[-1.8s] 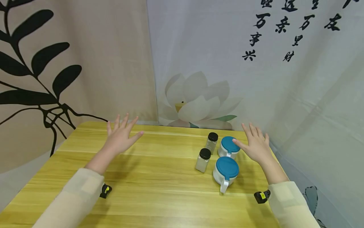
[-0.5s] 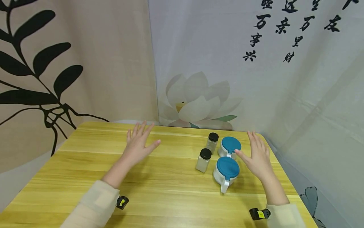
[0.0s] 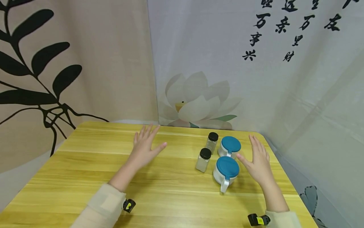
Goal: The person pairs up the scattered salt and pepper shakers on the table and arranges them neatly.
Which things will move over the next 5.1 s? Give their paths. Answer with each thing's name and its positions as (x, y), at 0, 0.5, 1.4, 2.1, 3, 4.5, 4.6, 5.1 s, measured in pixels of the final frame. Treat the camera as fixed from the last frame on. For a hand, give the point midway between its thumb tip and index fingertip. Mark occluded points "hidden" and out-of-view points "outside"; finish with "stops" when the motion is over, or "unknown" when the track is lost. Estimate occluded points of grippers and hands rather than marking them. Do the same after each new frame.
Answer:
left hand: (160, 134) (166, 137) (174, 144) (181, 147) (189, 151) (198, 151) (199, 151) (202, 152)
right hand: (240, 144) (240, 148) (241, 156) (241, 160) (237, 163) (230, 168) stops

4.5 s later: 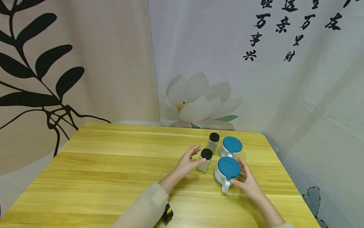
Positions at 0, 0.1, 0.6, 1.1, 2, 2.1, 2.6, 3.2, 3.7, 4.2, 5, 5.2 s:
glass shaker with black cap: (205, 160) (205, 160) (205, 160) (205, 160) (205, 160) (205, 160) (203, 162) (202, 162) (200, 163) (197, 163) (191, 162) (188, 162)
white seasoning pot with blue lid: (227, 172) (227, 172) (227, 172) (227, 172) (227, 172) (228, 173) (228, 173) (228, 174) (227, 173) (226, 171) (221, 170) (219, 170)
left hand: (200, 151) (200, 151) (203, 152) (204, 152) (205, 152) (205, 152) (204, 153) (203, 154) (200, 155) (198, 154) (190, 154) (188, 154)
right hand: (231, 168) (231, 168) (229, 168) (228, 168) (227, 168) (227, 168) (227, 169) (227, 170) (226, 170) (225, 168) (220, 166) (218, 166)

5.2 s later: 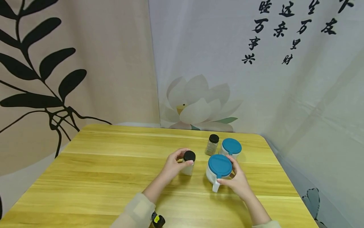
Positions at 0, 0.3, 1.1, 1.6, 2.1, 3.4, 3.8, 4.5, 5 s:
glass shaker with black cap: (188, 163) (184, 163) (174, 164) (168, 165) (162, 166) (142, 169) (137, 171) (131, 171) (128, 172)
white seasoning pot with blue lid: (219, 170) (216, 170) (210, 170) (204, 169) (198, 170) (176, 172) (170, 173) (161, 175) (157, 175)
left hand: (188, 155) (184, 156) (173, 157) (166, 158) (160, 160) (140, 163) (135, 163) (128, 164) (125, 164)
right hand: (218, 167) (215, 166) (209, 166) (203, 165) (196, 166) (175, 168) (168, 169) (159, 171) (155, 171)

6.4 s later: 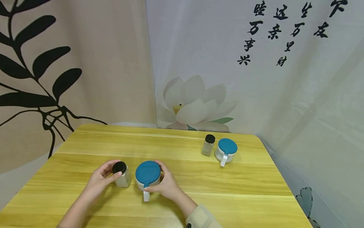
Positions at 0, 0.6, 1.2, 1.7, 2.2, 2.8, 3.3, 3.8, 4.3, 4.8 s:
left hand: (118, 166) (118, 167) (117, 165) (117, 162) (117, 158) (118, 154) (123, 154) (130, 155) (138, 155) (146, 156)
right hand: (147, 173) (146, 173) (147, 173) (148, 172) (152, 171) (161, 169) (170, 167) (177, 166) (184, 166) (192, 165)

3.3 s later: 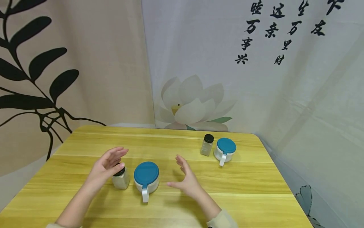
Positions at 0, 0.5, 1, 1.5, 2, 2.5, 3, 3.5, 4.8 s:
left hand: (121, 155) (128, 156) (136, 155) (144, 157) (152, 156) (159, 155) (169, 154) (175, 154) (187, 150)
right hand: (169, 168) (176, 166) (183, 166) (190, 165) (199, 165) (207, 164) (215, 162) (219, 160) (230, 153)

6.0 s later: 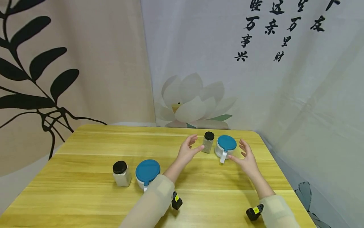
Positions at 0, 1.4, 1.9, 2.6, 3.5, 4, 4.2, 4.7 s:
left hand: (198, 140) (199, 135) (200, 132) (207, 136) (207, 136) (207, 137) stops
right hand: (232, 147) (229, 142) (226, 141) (229, 145) stops

